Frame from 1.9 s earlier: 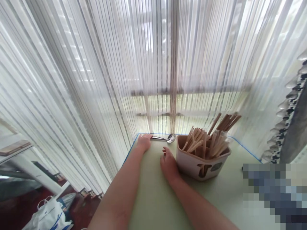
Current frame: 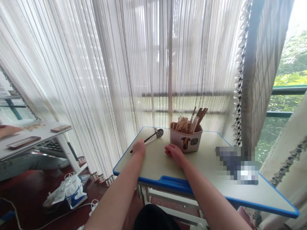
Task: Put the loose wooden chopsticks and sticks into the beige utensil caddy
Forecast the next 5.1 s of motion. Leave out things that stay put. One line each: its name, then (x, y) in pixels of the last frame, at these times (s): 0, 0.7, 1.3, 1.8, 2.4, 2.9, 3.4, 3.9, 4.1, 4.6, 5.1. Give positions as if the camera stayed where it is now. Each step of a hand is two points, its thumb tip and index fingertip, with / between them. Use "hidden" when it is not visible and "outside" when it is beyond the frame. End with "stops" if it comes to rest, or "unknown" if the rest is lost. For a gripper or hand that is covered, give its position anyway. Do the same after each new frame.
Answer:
steel slotted spoon: (151, 137) (153, 139) (156, 141) (156, 143) (156, 135) (167, 144) (225, 118) (263, 131) (249, 125) (208, 123) (210, 125)
steel slotted spoon: hidden hidden hidden (154, 146) (155, 154) stops
steel slotted spoon: hidden hidden hidden (157, 142) (172, 142) stops
left hand: (142, 142)/(144, 143) (146, 141)/(146, 143) (148, 144)/(148, 144) (150, 144)/(148, 146) (147, 139)/(148, 142) (156, 145)/(158, 147) (176, 140)/(176, 139) (173, 140)/(172, 138) (173, 141)/(172, 138) (172, 143)/(172, 141) (167, 149)/(168, 143)
right hand: (166, 145)/(165, 149) (166, 145)/(165, 149) (166, 145)/(166, 148) (167, 145)/(167, 148) (164, 147)/(163, 147) (161, 147)/(159, 140) (221, 119)/(211, 123) (259, 130)/(246, 129) (238, 123)/(229, 124) (203, 125)/(200, 125) (205, 127)/(205, 126)

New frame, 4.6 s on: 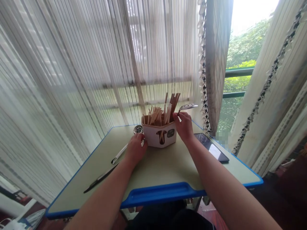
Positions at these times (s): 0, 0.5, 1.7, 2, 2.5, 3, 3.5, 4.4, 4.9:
steel slotted spoon: (114, 168) (114, 168) (131, 147) (133, 143) (136, 141) (148, 135) (152, 132) (199, 90) (183, 107)
left hand: (145, 142)/(145, 139) (139, 151)/(140, 142) unknown
right hand: (175, 115)/(172, 115) (177, 116)/(177, 115) (172, 124)/(173, 124) (170, 126)/(171, 125) (158, 136)/(156, 127) (169, 126)/(165, 119) (163, 123)/(166, 115) (222, 69)/(230, 63) (188, 100)/(187, 98)

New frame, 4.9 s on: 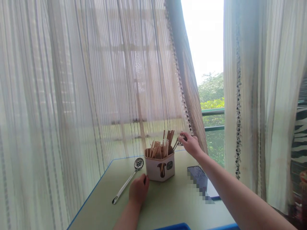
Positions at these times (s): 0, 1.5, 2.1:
steel slotted spoon: (129, 180) (129, 165) (154, 173)
left hand: (146, 175)/(146, 182) (126, 175)/(125, 176) (145, 178)/(146, 178)
right hand: (180, 137)/(180, 135) (168, 177)/(167, 178) (171, 174)/(173, 159)

